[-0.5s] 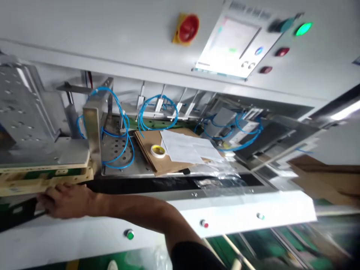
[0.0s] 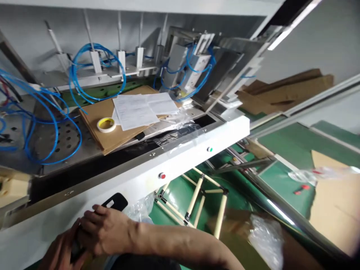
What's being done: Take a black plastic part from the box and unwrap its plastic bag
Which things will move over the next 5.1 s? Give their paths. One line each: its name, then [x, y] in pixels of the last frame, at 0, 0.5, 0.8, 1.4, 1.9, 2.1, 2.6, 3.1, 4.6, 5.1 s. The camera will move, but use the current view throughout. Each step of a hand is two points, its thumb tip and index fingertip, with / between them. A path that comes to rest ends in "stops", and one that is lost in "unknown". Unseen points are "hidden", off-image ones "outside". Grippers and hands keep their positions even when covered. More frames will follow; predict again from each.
black plastic part: [96, 225] [100, 208] [105, 210] [101, 197] [132, 164] [135, 162] [128, 165] [122, 171] [144, 157] [141, 157]
clear plastic bag: [173, 138] [173, 138] [179, 149] [144, 168] [144, 171] [147, 171] [146, 171] [143, 174] [140, 177] [143, 178]
right hand: [79, 244]/[81, 234] [176, 168]/[175, 158] [169, 166]/[170, 157] [111, 198]/[115, 178] [151, 182]/[144, 176] [158, 183]/[149, 176] [158, 189]/[150, 183] [155, 160]/[156, 167] [145, 164]/[142, 167] [152, 170]/[153, 167]

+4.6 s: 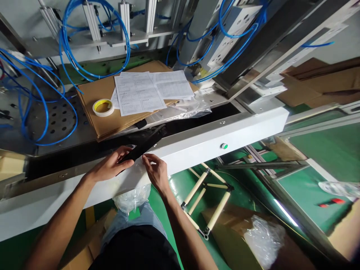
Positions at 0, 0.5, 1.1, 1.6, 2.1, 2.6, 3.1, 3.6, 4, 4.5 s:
black plastic part: [141, 147] [140, 146] [136, 142] [121, 159] [122, 163] [119, 164] [112, 167] stops
clear plastic bag: [134, 168] [137, 169] [129, 170] [126, 173] [127, 175] [124, 175] [115, 177] [114, 178] [112, 174] [110, 169]
left hand: [131, 161]/[132, 152] [135, 155]/[134, 148] [131, 150]/[132, 145] [109, 170]/[105, 156] [111, 172]/[108, 160] [107, 174]/[103, 159] [87, 189]/[90, 189] [84, 189]/[86, 190] [81, 183]/[80, 185] [80, 179]/[79, 182]
right hand: [142, 154]/[140, 156] [150, 162]/[151, 158] [125, 181]/[122, 169] [129, 176]/[123, 171] [129, 178]/[123, 172] [130, 177]/[124, 172] [130, 176]/[123, 173] [138, 172]/[131, 170] [139, 162]/[137, 155] [134, 163]/[130, 154]

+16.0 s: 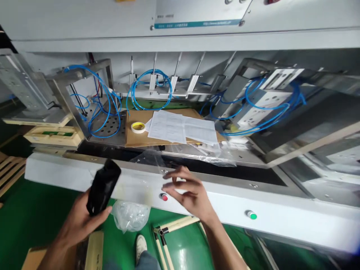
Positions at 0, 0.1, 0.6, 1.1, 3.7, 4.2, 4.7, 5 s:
black plastic part: [103, 187] [117, 205] [128, 208] [100, 186] [61, 126] [60, 128] stops
clear plastic bag: [150, 163] [149, 167] [130, 170] [134, 165] [135, 162] stops
left hand: [111, 208]/[109, 188] [117, 213]/[117, 194] [123, 212]/[126, 193] [110, 196]/[111, 188] [50, 175]/[56, 176] [51, 130]/[52, 126] [79, 187]/[75, 173] [94, 197]/[93, 181]
right hand: [163, 188]/[161, 188] [169, 197]/[166, 196] [141, 182]/[144, 170] [135, 172]/[142, 158] [57, 130]/[62, 123] [73, 139]/[77, 128] [66, 195]/[66, 185] [167, 208]/[171, 202]

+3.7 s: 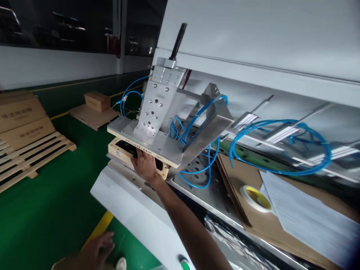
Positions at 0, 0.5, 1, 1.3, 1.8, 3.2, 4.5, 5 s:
black plastic part: [137, 153] [136, 156] [137, 162] [137, 162] [137, 162] hidden hidden hidden
left hand: [113, 228]/[115, 225] [127, 156]/[126, 147] outside/[155, 256] outside outside outside outside outside
right hand: [132, 156]/[136, 147] [145, 177]/[153, 162] outside outside outside outside outside outside

